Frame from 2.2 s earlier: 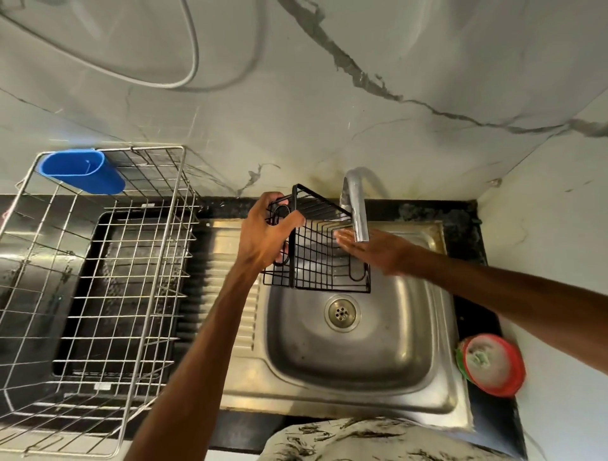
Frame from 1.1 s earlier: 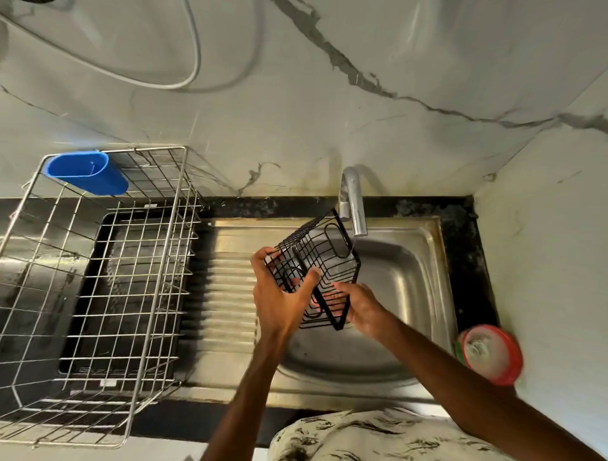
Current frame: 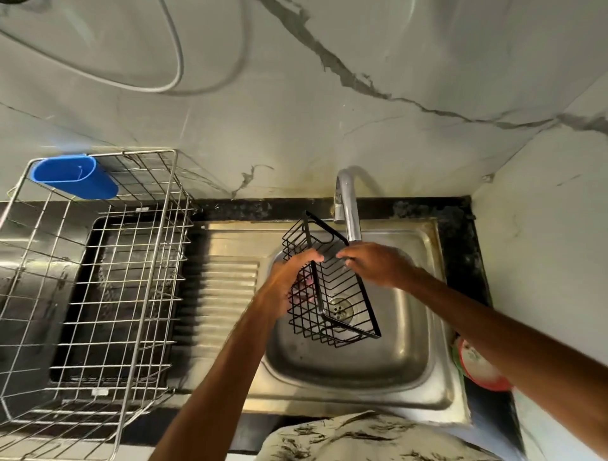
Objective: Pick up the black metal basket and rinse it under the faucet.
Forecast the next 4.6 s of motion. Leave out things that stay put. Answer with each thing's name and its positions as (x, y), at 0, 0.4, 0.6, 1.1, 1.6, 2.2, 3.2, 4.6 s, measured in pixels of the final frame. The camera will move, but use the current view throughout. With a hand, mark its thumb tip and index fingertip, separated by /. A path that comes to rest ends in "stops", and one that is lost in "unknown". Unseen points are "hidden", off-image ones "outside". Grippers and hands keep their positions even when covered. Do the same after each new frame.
black wire basket: (328, 283) (326, 269) (328, 266) (329, 274) (320, 259) (313, 244) (303, 235) (323, 264)
left hand: (325, 255)/(319, 257) (333, 249)/(307, 246) (338, 251)/(306, 246) (344, 257)/(301, 252) (328, 253)/(294, 236) (325, 248)/(290, 227) (320, 247)/(275, 238) (312, 253)/(312, 267)
right hand: (347, 259)/(338, 252) (334, 290)/(325, 260) (344, 275)/(330, 254) (346, 300)/(335, 270) (338, 275)/(325, 255) (335, 274)/(324, 246) (345, 271)/(336, 283) (363, 251)/(351, 260)

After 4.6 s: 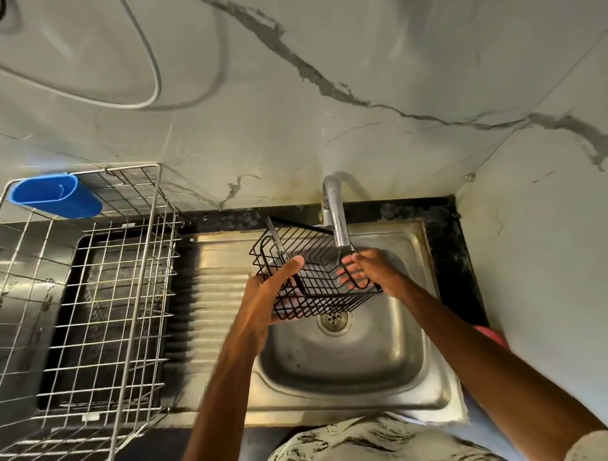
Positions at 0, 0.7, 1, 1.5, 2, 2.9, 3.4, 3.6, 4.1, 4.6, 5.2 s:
black wire basket: (313, 271) (301, 261) (297, 263) (340, 288) (349, 307) (359, 291) (360, 274) (351, 269) (352, 268) (347, 265) (345, 261)
left hand: (301, 261)/(302, 275) (301, 294)/(273, 262) (295, 290)/(270, 268) (289, 273)/(299, 270) (309, 249)/(306, 254) (333, 266)/(323, 263) (334, 256)/(324, 253) (327, 255)/(314, 250) (330, 255)/(311, 239) (325, 252)/(310, 240) (325, 254)/(321, 243)
right hand: (353, 255)/(342, 265) (338, 224)/(334, 226) (337, 268)/(336, 270) (366, 273)/(361, 241) (368, 288)/(357, 289) (333, 275)/(349, 248) (320, 274)/(322, 248) (332, 258)/(338, 244) (335, 272)/(345, 248) (329, 293)/(327, 265) (344, 263)/(323, 297)

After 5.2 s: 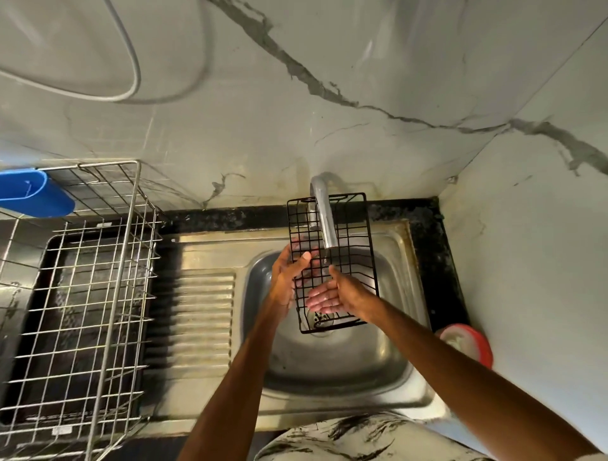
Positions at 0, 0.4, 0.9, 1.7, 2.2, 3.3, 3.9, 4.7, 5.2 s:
black wire basket: (333, 262) (332, 266) (326, 262) (324, 278) (331, 277) (297, 309) (270, 307) (281, 300) (283, 304)
left hand: (313, 256)/(308, 244) (312, 268)/(308, 250) (307, 266)/(299, 244) (309, 271)/(298, 254) (312, 274)/(298, 252) (298, 296)/(267, 289) (300, 306)/(250, 281) (291, 293)/(247, 280) (291, 299)/(249, 283)
right hand: (331, 264)/(310, 298) (333, 250)/(301, 272) (337, 236)/(304, 260) (325, 248)/(312, 260) (324, 307)/(325, 316) (343, 297)/(336, 290) (337, 251)/(335, 252) (342, 209)/(314, 222) (342, 211)/(326, 228)

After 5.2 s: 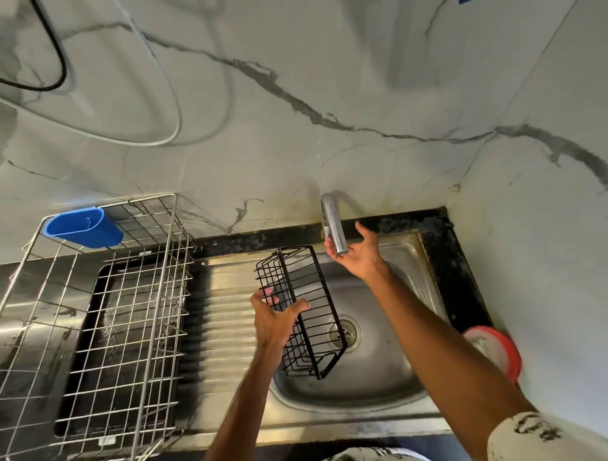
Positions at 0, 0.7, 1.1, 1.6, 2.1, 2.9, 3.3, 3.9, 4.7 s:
black wire basket: (302, 310) (308, 332) (299, 312) (312, 318) (325, 324) (347, 352) (358, 354) (369, 353) (363, 375)
left hand: (309, 304)/(270, 293) (308, 337)/(279, 308) (285, 361)/(260, 310) unknown
right hand: (351, 223)/(339, 241) (343, 317)/(340, 310) (346, 301)/(345, 293) unknown

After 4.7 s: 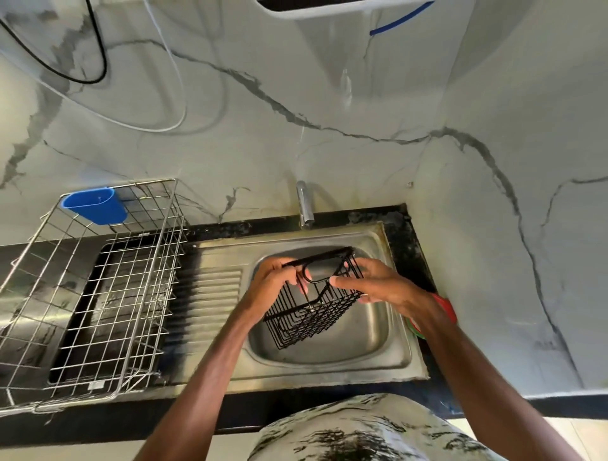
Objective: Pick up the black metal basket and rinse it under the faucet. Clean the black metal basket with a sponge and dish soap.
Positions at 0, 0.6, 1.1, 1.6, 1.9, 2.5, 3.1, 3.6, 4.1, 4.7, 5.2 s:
black wire basket: (313, 298) (320, 286) (325, 289) (320, 280) (321, 278) (349, 278) (339, 283) (342, 284) (340, 282) (340, 286) (342, 287)
small soapy green sponge: hidden hidden hidden hidden hidden (416, 314) (423, 307) (425, 304) (426, 300) (437, 289) (438, 285)
left hand: (297, 278)/(309, 279) (305, 284)/(296, 269) (312, 287)/(299, 278) (308, 284)/(300, 280) (311, 283)/(303, 279) (339, 283)/(333, 283) (336, 287)/(329, 292) stops
right hand: (331, 282)/(342, 266) (329, 282)/(348, 276) (331, 272)/(347, 264) (328, 257)/(345, 240) (356, 248)/(358, 249) (410, 325)/(416, 329) (412, 309)/(424, 313) (413, 302)/(420, 309) (425, 302)/(425, 297) (437, 290)/(433, 285) (441, 288)/(432, 281)

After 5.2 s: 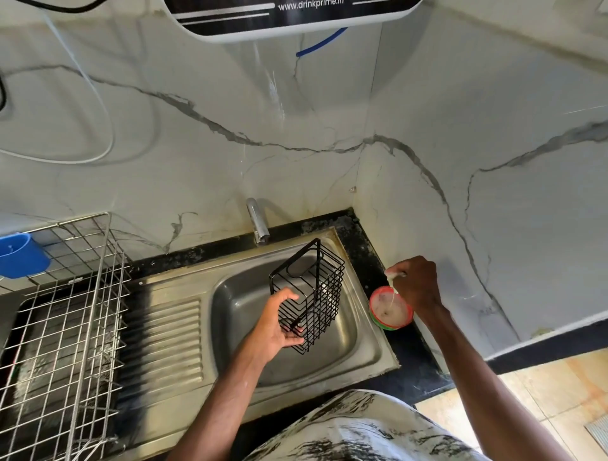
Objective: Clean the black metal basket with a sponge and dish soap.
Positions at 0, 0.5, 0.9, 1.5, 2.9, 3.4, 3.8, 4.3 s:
small soapy green sponge: (393, 277) (343, 247) (297, 273) (327, 251) (296, 279) (318, 257) (329, 248) (317, 256)
left hand: (305, 299)/(293, 299) (312, 299)/(296, 294) (310, 292)/(296, 290) (313, 293)/(294, 294) (290, 280)/(284, 292) (286, 281)/(293, 292) (287, 289)/(294, 298) (279, 292)/(291, 300)
right hand: (396, 280)/(387, 274) (349, 253)/(338, 235) (312, 279)/(290, 269) (345, 259)/(322, 251) (323, 284)/(292, 276) (339, 268)/(313, 257) (343, 251)/(321, 241) (331, 256)/(311, 245)

